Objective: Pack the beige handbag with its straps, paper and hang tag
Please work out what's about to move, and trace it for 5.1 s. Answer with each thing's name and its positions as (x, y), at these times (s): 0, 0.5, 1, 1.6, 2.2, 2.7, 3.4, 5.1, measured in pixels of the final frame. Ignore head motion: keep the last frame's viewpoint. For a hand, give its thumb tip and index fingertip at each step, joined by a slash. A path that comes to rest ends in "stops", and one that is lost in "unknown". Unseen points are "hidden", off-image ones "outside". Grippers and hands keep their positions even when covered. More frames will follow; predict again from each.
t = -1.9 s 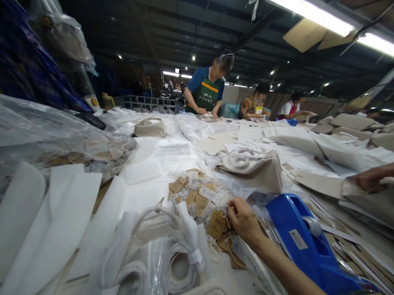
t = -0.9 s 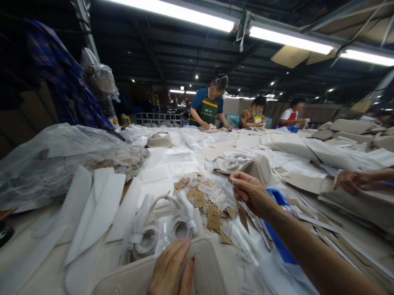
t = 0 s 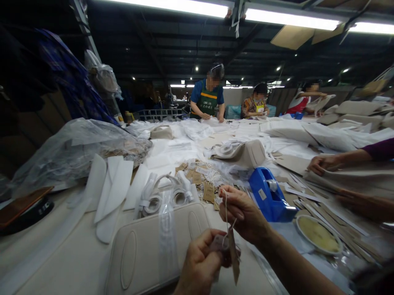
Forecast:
brown hang tag with string: (233, 252) (227, 276) (232, 266) (228, 268) (204, 251) (204, 256) (209, 266) (184, 194)
left hand: (229, 253)/(235, 243) (232, 277)/(230, 265) (233, 267)/(224, 249) (230, 268)/(242, 266) (204, 234)/(197, 241) (203, 234)/(197, 238) (194, 229)/(190, 238) unknown
right hand: (222, 194)/(224, 198) (231, 211)/(229, 215) (234, 210)/(231, 214) (234, 210)/(230, 213) (217, 279)/(208, 222) (198, 279)/(208, 218) (211, 287)/(198, 246) (192, 181)/(190, 194)

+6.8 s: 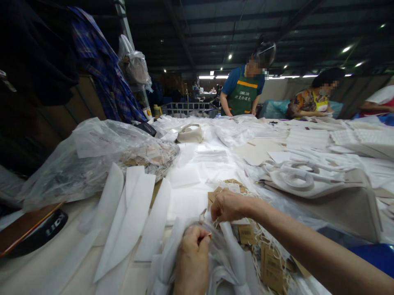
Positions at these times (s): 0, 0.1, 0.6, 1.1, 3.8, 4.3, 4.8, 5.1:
beige handbag with wrapped straps: (206, 275) (206, 275) (206, 275) (206, 275) (206, 275) (206, 275) outside outside
brown hang tag with string: (217, 223) (219, 221) (207, 225) (216, 238) (217, 219) (228, 222) hidden hidden
left hand: (205, 237)/(211, 241) (205, 235)/(208, 239) (200, 229)/(205, 228) (199, 229)/(202, 231) (202, 224)/(207, 224) (185, 219)/(184, 206) outside outside
right hand: (222, 222)/(215, 225) (224, 220)/(220, 224) (209, 221)/(206, 220) (219, 242)/(206, 225) (222, 206)/(219, 214) (220, 213)/(224, 223) outside/(252, 293) outside

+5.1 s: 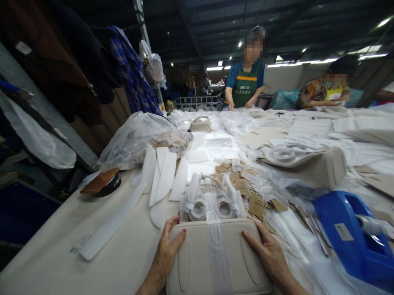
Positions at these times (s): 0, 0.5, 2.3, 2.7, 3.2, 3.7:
beige handbag with wrapped straps: (217, 248) (214, 246) hidden (237, 227) (239, 233) (246, 241)
wide white foam sheet: hidden hidden (308, 249) (315, 262) (303, 259) (278, 260)
left hand: (183, 227)/(179, 219) (187, 217)/(185, 223) unknown
right hand: (245, 230)/(245, 218) (247, 232)/(247, 220) (313, 250)/(286, 238) (321, 269)/(293, 252) (312, 272)/(286, 257) (288, 279)/(272, 271)

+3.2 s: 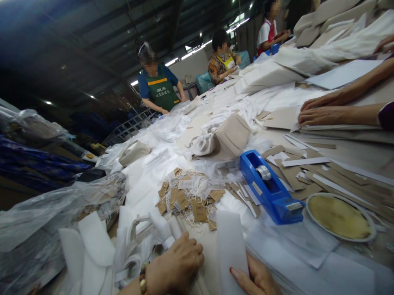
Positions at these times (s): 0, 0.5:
beige handbag with wrapped straps: (175, 275) (170, 290)
wide white foam sheet: (231, 252) (219, 268)
left hand: (188, 291)/(196, 274) (184, 290)/(192, 287)
right hand: (234, 267)/(223, 259) (223, 291)/(220, 283)

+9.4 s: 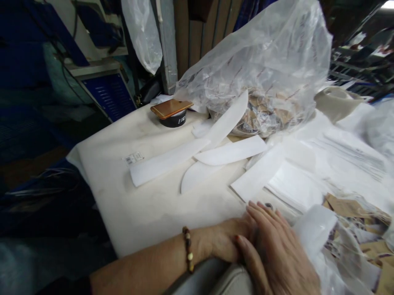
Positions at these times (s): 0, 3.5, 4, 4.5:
beige handbag with wrapped straps: (246, 283) outside outside outside
right hand: (241, 244)/(242, 222) outside outside unknown

